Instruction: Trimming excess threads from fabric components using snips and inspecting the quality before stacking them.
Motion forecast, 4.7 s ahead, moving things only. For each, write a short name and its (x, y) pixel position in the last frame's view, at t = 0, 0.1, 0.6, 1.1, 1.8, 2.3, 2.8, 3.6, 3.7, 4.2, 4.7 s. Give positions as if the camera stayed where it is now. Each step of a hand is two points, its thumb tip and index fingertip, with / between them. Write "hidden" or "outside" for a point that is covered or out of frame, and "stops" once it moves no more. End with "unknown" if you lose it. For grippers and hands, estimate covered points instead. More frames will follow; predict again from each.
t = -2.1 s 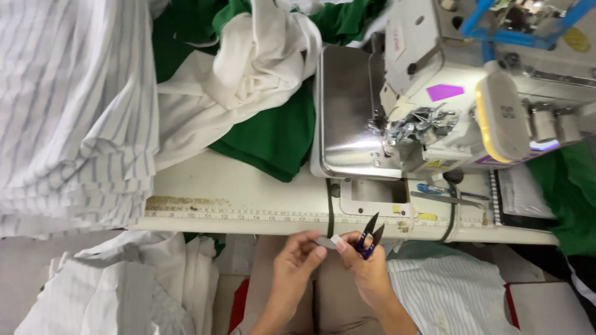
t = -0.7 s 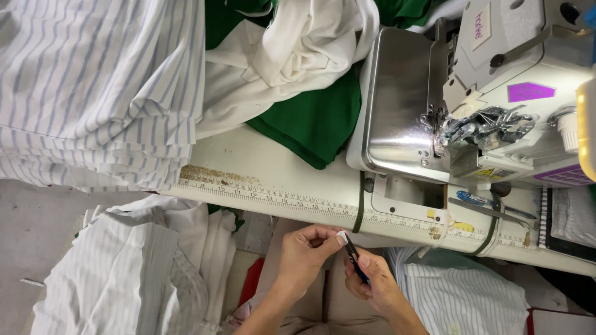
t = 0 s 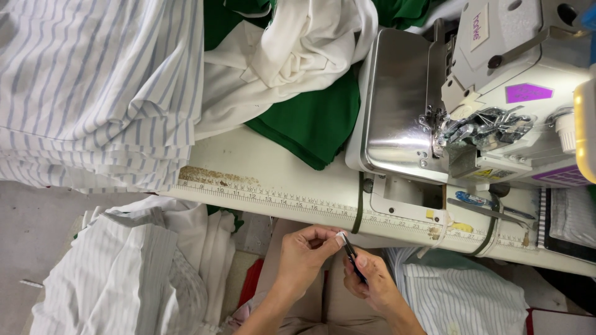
blue-handled thread snips: (353, 257) (353, 256) (353, 257) (376, 236) (370, 260) (353, 255) (351, 249) (350, 250) (350, 249) (351, 249) (323, 183)
small white sticker label: (341, 238) (341, 239) (342, 240) (347, 242) (357, 252) (342, 233) (340, 233) (340, 233) (341, 232) (328, 213) (301, 219)
left hand: (341, 237)/(340, 241) (342, 238)/(340, 241) (343, 240)/(342, 243) (349, 245)/(352, 240) (355, 262)/(354, 261) (340, 229)/(341, 233) (343, 234)/(344, 238) (343, 236)/(344, 239) (343, 236)/(344, 238) (330, 230)/(317, 206) (287, 226)/(282, 209)
right hand: (359, 257)/(350, 274) (359, 256)/(351, 274) (358, 257)/(353, 276) (350, 248)/(346, 245) (360, 266)/(362, 262) (363, 253)/(344, 261) (362, 252)/(345, 266) (361, 252)/(347, 266) (361, 253)/(347, 267) (349, 259)/(350, 254) (331, 202)/(327, 173)

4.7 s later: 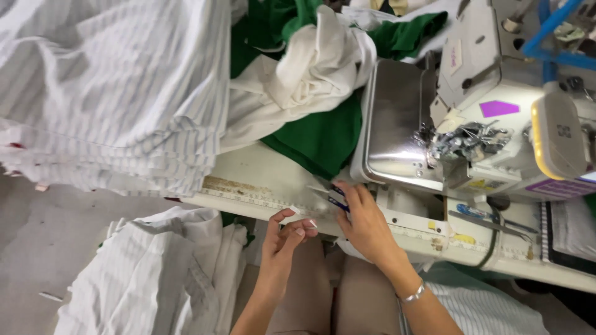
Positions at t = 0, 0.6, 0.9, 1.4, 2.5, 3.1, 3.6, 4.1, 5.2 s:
blue-handled thread snips: (332, 195) (323, 186) (329, 189) (329, 189) (329, 189) (329, 189) (329, 189) hidden hidden
small white sticker label: (312, 223) (297, 227) (318, 232) (338, 242) hidden hidden hidden hidden outside
left hand: (299, 229)/(295, 215) (283, 233)/(278, 218) (300, 238)/(301, 222) (331, 253)/(320, 237) (315, 217)/(309, 204) (335, 251)/(344, 245) (360, 254)/(370, 241) (549, 304)/(554, 313) outside
right hand: (340, 210)/(335, 184) (327, 203)/(325, 196) (321, 222)/(318, 218) (342, 251)/(348, 248) (399, 213)/(401, 215) (404, 225)/(406, 219) (391, 260)/(396, 260) (573, 188)/outside outside

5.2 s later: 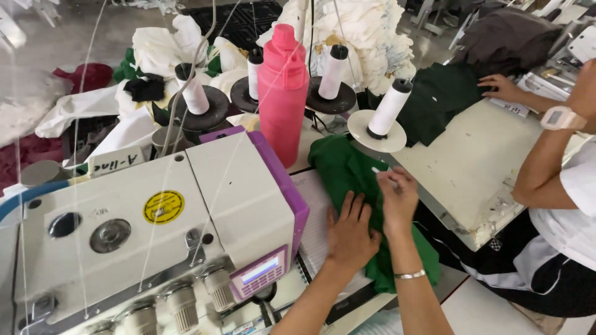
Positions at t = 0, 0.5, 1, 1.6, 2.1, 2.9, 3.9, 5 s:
small white sticker label: (375, 170) (338, 168) (340, 190) (327, 201) (328, 202) hidden hidden hidden
green fabric piece: (368, 200) (365, 213) (368, 211) (382, 213) stops
left hand: (373, 232)/(369, 210) (374, 231)/(371, 203) (374, 233)/(370, 203) (380, 234)/(368, 211) (354, 240)/(340, 229) (353, 238)/(338, 228) (355, 239)/(340, 227) (358, 237)/(350, 214)
right hand: (380, 176)/(383, 174) (333, 183)/(339, 168) (345, 188)/(347, 188) (330, 195)/(335, 197) (331, 198)/(334, 200) stops

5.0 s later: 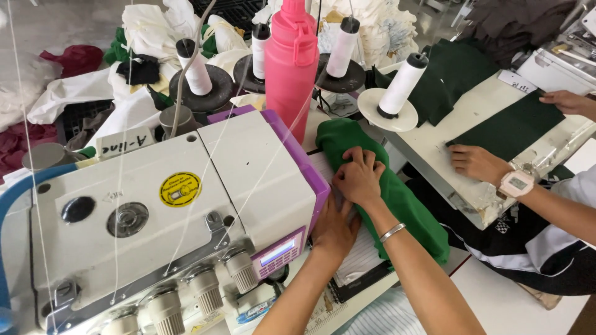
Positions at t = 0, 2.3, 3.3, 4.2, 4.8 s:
green fabric piece: (387, 189) (371, 256) (400, 232) (415, 260) (420, 274)
left hand: (363, 215)/(355, 192) outside (362, 222)/(351, 197) (353, 193)/(353, 189) (333, 210)/(332, 184)
right hand: (338, 179)/(341, 181) (355, 196)/(352, 175) (420, 259)/(402, 219) (420, 253)/(421, 224) (380, 290)/(383, 259)

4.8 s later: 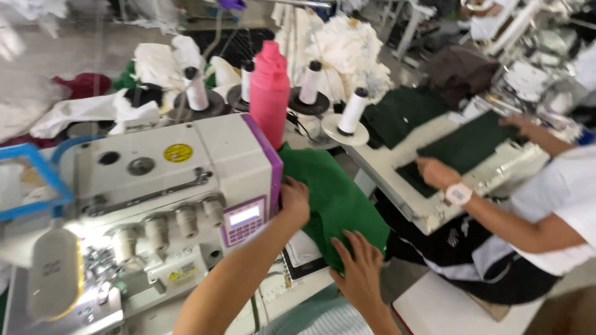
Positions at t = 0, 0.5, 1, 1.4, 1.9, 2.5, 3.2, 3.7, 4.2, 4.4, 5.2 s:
blue-handled thread snips: outside outside outside outside outside (233, 324) (249, 293) hidden hidden hidden hidden
green fabric piece: (333, 205) (296, 248) stops
left hand: (299, 205)/(301, 184) (336, 245)/(331, 247) outside outside (260, 278)/(272, 275) (266, 268)/(277, 263) outside outside outside outside unknown
right hand: (331, 265)/(334, 237) (351, 279)/(340, 249) outside outside outside outside (280, 289)/(274, 282) outside outside outside outside

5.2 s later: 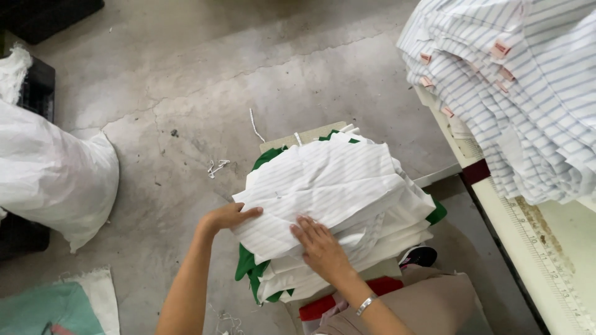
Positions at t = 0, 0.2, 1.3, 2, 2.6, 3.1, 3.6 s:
bundle of white striped fabric panels: (315, 194) (320, 190) (345, 176) (345, 175) (319, 188) (320, 207) (320, 207)
left hand: (263, 208)/(248, 213) (275, 200)/(260, 192) (276, 199)/(280, 193) (275, 196)/(277, 193) (210, 211)/(195, 205) (375, 250)/(390, 246) outside
right hand: (310, 250)/(291, 225) (287, 265)/(296, 217) (369, 185)/(365, 188) (368, 188)/(365, 188) (291, 248)/(295, 218) (412, 262)/(408, 252) outside

